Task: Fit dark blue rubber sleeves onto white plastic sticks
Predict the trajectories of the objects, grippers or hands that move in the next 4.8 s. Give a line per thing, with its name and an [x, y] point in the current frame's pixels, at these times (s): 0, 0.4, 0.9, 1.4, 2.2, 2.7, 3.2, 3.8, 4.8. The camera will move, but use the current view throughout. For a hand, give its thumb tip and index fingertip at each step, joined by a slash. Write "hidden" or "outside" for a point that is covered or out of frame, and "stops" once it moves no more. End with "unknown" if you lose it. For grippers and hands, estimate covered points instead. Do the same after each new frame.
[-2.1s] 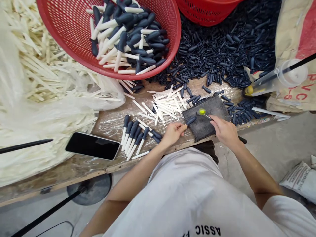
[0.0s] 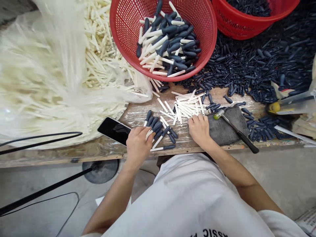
white plastic stick: hidden [176, 131] [180, 128] [190, 127] [189, 127] [191, 134] [183, 129] [189, 127] [188, 123]
dark blue rubber sleeve: hidden hidden hidden hidden hidden hidden [205, 87] [195, 124] [194, 113]
left hand: [155, 132]/[155, 130] [174, 125]/[175, 124] [176, 125]/[177, 123] [189, 123]/[190, 123] [188, 127]/[190, 127] [190, 135]/[193, 137] [188, 129]/[188, 127] [192, 129]/[196, 125] [194, 127]/[194, 117]
right hand: [193, 122]/[191, 123] [178, 131]/[181, 135] [188, 127]/[183, 122] [195, 129]/[192, 123] [200, 133]/[191, 129] [191, 133]/[192, 138] [208, 91]/[205, 89] [197, 124]/[194, 127] [196, 118]/[196, 115]

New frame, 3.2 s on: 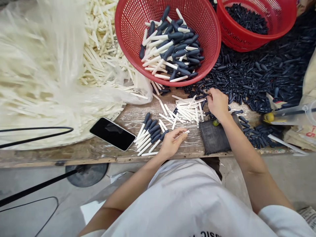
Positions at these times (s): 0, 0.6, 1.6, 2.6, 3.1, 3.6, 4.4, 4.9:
small hammer with yellow tip and black handle: [217, 123] [217, 123] [217, 123] [217, 123] [234, 137] [242, 147] [238, 153] [234, 143]
white plastic stick: [182, 134] [189, 133] [188, 128] [198, 142] [201, 138] [202, 138] [200, 137] [192, 138]
dark blue rubber sleeve: [205, 93] [195, 130] [194, 119] [206, 139] [208, 133] [208, 133] [206, 133] [199, 134]
left hand: [188, 134]/[187, 132] [191, 134]/[195, 131] [193, 133]/[193, 123] [202, 143]/[205, 140] [201, 137]/[198, 145] [201, 137]/[200, 143] [198, 138]/[201, 137] [191, 138]/[195, 136]
right hand: [208, 98]/[205, 95] [198, 130]/[194, 133] [197, 124]/[197, 121] [209, 139]/[207, 137] [229, 137]/[228, 132] [226, 143]/[223, 132] [224, 146]/[221, 135] [226, 138]/[226, 128]

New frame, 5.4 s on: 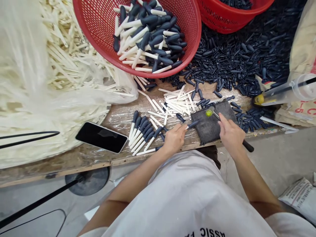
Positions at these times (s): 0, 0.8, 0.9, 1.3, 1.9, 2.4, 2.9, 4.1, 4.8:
small hammer with yellow tip and black handle: [226, 127] [223, 121] stops
white plastic stick: [186, 128] [166, 137] [164, 138] [152, 143] stops
dark blue rubber sleeve: [193, 124] hidden hidden hidden hidden hidden hidden hidden [157, 129]
white plastic stick: hidden hidden hidden [170, 111] [181, 116] [184, 118] [182, 117] [168, 118] [181, 124]
left hand: [184, 130]/[187, 127] [162, 117]/[163, 119] [162, 117]/[165, 118] [167, 118]/[170, 119] [180, 111]/[181, 111] [183, 113]/[184, 111] [182, 116]/[183, 117] [173, 119]/[174, 119] [182, 125]/[187, 122]
right hand: [219, 123]/[219, 114] [178, 117]/[176, 118] [170, 114]/[169, 115] [171, 103]/[171, 104] [186, 115]/[182, 113] [187, 118]/[182, 114] [190, 121]/[181, 118] [182, 82]/[180, 81] [189, 122]/[186, 123]

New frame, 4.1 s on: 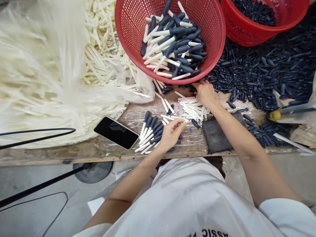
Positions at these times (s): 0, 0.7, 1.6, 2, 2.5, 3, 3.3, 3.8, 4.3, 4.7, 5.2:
small hammer with yellow tip and black handle: [236, 133] [236, 133] [236, 133] [236, 133] [236, 133] [237, 132] [246, 141] [239, 148] [238, 149] [237, 150] [238, 137]
white plastic stick: [181, 122] [193, 130] [190, 129] [197, 133] [199, 140] [202, 135] [202, 135] [201, 135] [201, 135] [201, 133] [184, 134]
dark blue rubber sleeve: hidden [198, 129] [201, 123] [205, 131] [208, 140] [211, 131] [210, 131] [209, 131] [209, 131] [210, 130] [194, 131]
left hand: [186, 124]/[186, 125] [194, 131]/[198, 128] [198, 130]/[199, 123] [201, 134]/[204, 131] [202, 142]/[205, 139] [205, 134]/[201, 142] [204, 135]/[202, 141] [203, 134]/[203, 139] [201, 135]/[203, 136] [198, 135]/[202, 134] [183, 135]/[185, 136]
right hand: [198, 89]/[195, 87] [201, 129]/[199, 130] [203, 124]/[206, 122] [208, 131]/[207, 128] [214, 139]/[212, 137] [229, 130]/[231, 125] [237, 138]/[233, 127] [225, 141]/[222, 132] [223, 140]/[221, 131] [222, 141]/[220, 132] [224, 127]/[223, 120]

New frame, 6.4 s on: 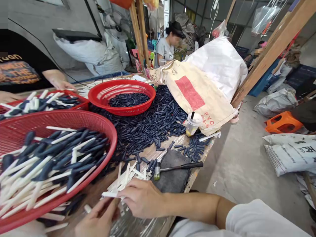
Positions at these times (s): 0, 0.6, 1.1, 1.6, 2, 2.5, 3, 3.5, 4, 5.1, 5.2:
white plastic stick: [113, 195] [129, 205] [126, 209] [128, 209] [130, 211] [132, 215] [111, 223] [126, 208] [121, 217] [135, 216] [138, 219]
dark blue rubber sleeve: hidden hidden hidden hidden hidden hidden hidden [130, 199] [126, 203] [143, 201] [147, 203]
left hand: [116, 199]/[113, 201] [128, 204]/[128, 202] [124, 207]/[126, 205] [127, 207]/[126, 209] [115, 220]/[123, 215] [131, 221]/[137, 216] [118, 217]/[122, 217] [131, 209]/[130, 198] [128, 210]/[132, 207] [144, 209]/[143, 202] [148, 210]/[147, 203]
right hand: [121, 203]/[117, 200] [133, 202]/[128, 201] [132, 208]/[126, 204] [133, 212]/[123, 209] [139, 207]/[133, 208] [125, 204]/[136, 204] [121, 166]/[120, 165] [131, 200]/[130, 202] [139, 172]/[142, 173] [146, 202]/[143, 197] [148, 202]/[146, 201]

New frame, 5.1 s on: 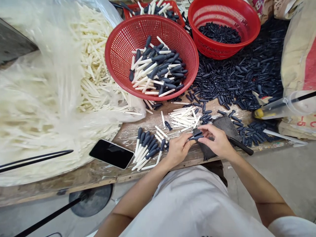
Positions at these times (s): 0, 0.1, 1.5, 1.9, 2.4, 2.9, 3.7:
small hammer with yellow tip and black handle: [232, 140] [232, 140] [230, 144] [228, 152] [232, 147] [227, 139] [224, 137]
white plastic stick: [188, 140] [189, 143] [196, 141] [194, 142] [192, 141] [185, 142] hidden
dark blue rubber sleeve: [197, 136] [198, 140] [203, 136] [203, 135] [200, 136] [193, 137] hidden
left hand: [195, 141]/[195, 136] [197, 144]/[197, 139] [201, 142]/[199, 146] [200, 141]/[199, 146] [193, 142]/[195, 141] [184, 143]/[187, 141] [157, 125]/[159, 126]
right hand: [199, 139]/[198, 134] [200, 140]/[198, 137] [217, 141]/[213, 132] [212, 146]/[209, 138] [221, 141]/[218, 133] [216, 133]/[214, 126] [171, 135]/[170, 132]

